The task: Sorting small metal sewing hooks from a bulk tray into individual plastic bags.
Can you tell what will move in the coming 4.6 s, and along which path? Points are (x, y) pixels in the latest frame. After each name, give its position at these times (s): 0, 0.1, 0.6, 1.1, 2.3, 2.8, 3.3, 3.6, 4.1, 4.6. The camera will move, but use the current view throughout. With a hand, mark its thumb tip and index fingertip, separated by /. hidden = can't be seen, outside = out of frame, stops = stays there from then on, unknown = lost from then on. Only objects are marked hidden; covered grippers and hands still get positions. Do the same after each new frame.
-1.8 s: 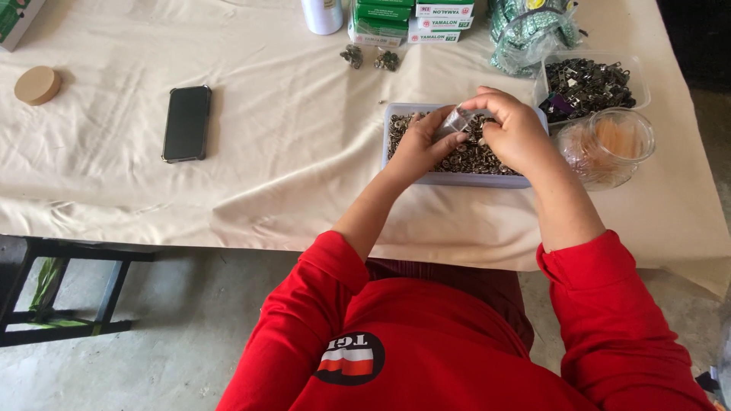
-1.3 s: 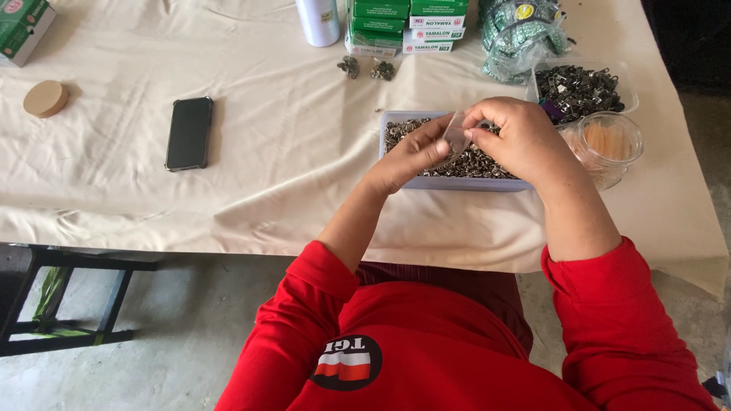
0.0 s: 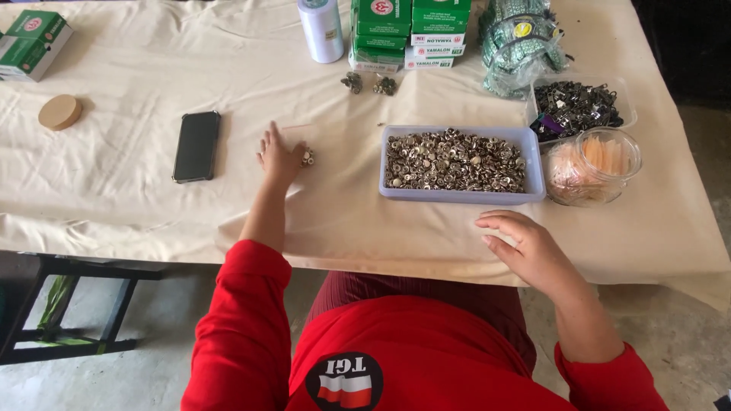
small clear zip bag: hidden hidden hidden hidden (618, 151) (581, 140) (480, 177) (471, 191) (472, 176) (468, 183)
left hand: (304, 145)/(270, 122) (306, 146)/(267, 124) (416, 257)/(432, 216) (430, 302)/(446, 259) (452, 287)/(469, 254) (490, 228)/(491, 172) (491, 204)/(482, 146) (479, 197)/(493, 161) (467, 170)/(475, 177) (474, 184)/(480, 176)
right hand: (486, 238)/(478, 224) (509, 226)/(499, 211) (592, 154)/(596, 164) (610, 152)/(610, 152) (645, 132)/(647, 134) (611, 131)/(611, 119) (520, 154)/(504, 166) (500, 176)/(496, 157) (503, 174)/(506, 160) (481, 188)/(477, 178)

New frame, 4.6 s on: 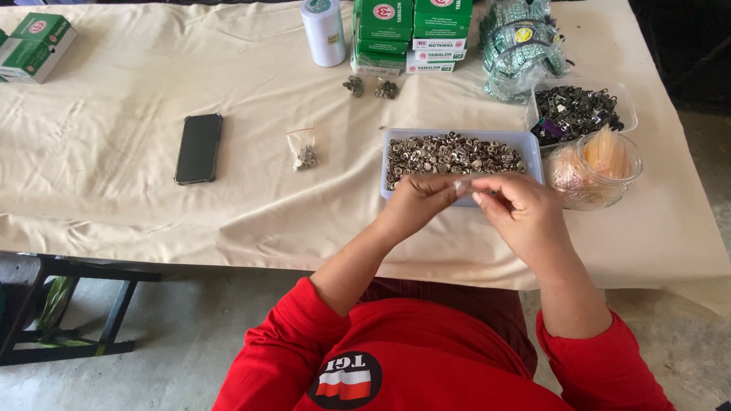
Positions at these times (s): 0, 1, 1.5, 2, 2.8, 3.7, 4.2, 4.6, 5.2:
small clear zip bag: (466, 187) (447, 263) (429, 292) (436, 287) (445, 278) (426, 144) (431, 146) stops
left hand: (472, 189)/(478, 181) (449, 273)/(462, 247) (444, 306)/(461, 291) (451, 299)/(464, 283) (454, 287)/(468, 269) (437, 151)/(431, 131) (442, 155)/(432, 135) (444, 160)/(433, 136) (445, 162)/(435, 137)
right hand: (479, 192)/(475, 183) (452, 270)/(442, 270) (437, 289)/(463, 306) (441, 291)/(471, 303) (481, 260)/(465, 251) (458, 172)/(462, 162) (475, 179)/(472, 167) (487, 151)/(483, 139) (489, 140)/(484, 128)

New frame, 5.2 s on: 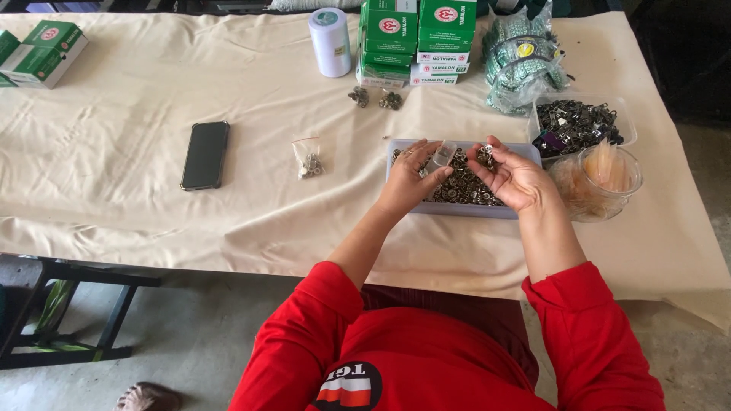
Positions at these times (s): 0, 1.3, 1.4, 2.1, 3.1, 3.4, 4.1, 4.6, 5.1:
small clear zip bag: (440, 159) (449, 166) stops
handful of small metal sewing hooks: (484, 156) (489, 167) (491, 166) (495, 165) (477, 161) (483, 161) (482, 157) (468, 154) (470, 154)
left hand: (451, 172)/(441, 147) (461, 182)/(451, 151) stops
right hand: (493, 151)/(488, 139) (489, 165)/(484, 154) (489, 166)/(482, 156) (494, 155)/(491, 147) (470, 151)/(470, 143) (478, 151)/(476, 143) (483, 152)/(480, 136) (474, 155)/(462, 141) (473, 160)/(457, 147)

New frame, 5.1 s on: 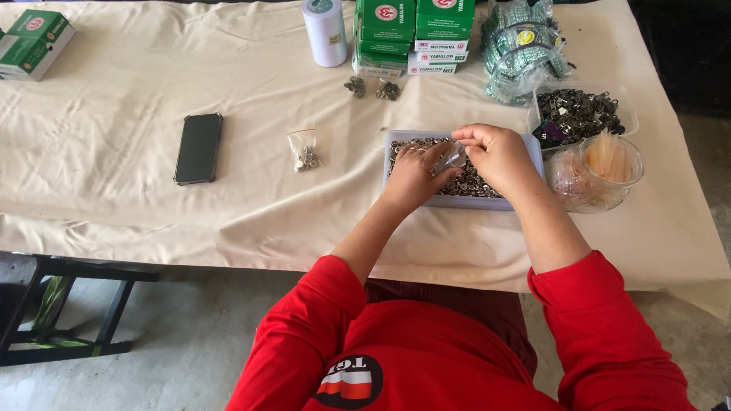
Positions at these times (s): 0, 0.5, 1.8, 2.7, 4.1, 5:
handful of small metal sewing hooks: (470, 144) (473, 144) (496, 157) (470, 150) (465, 148) (471, 144)
right hand: (473, 151)/(457, 138) (480, 147)/(460, 130) (499, 151)/(493, 143) (468, 142)/(465, 134) (468, 147)/(460, 137) (476, 150)/(462, 132)

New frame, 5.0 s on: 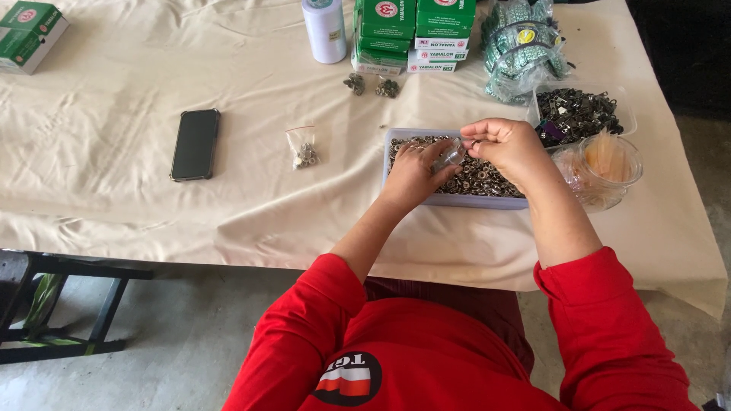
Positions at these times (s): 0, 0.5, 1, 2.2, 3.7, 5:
right hand: (477, 148)/(463, 130) (477, 144)/(462, 129) (476, 139)/(456, 128) (486, 156)/(484, 142) (489, 148)/(489, 134) (476, 147)/(471, 131)

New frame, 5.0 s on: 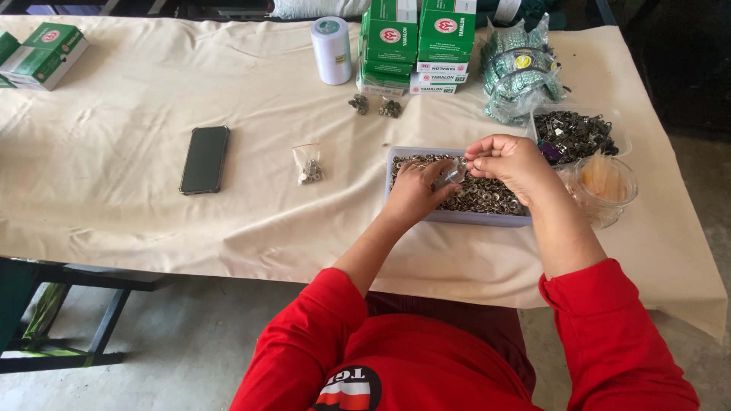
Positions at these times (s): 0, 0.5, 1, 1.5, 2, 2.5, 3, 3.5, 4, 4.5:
right hand: (475, 165)/(469, 150) (478, 161)/(473, 147) (474, 161)/(468, 148) (476, 156)/(471, 146) (475, 154)/(475, 145) (475, 161)/(465, 150) (469, 158)/(454, 140) (475, 199)/(476, 180) (488, 170)/(486, 164) (492, 167)/(488, 159)

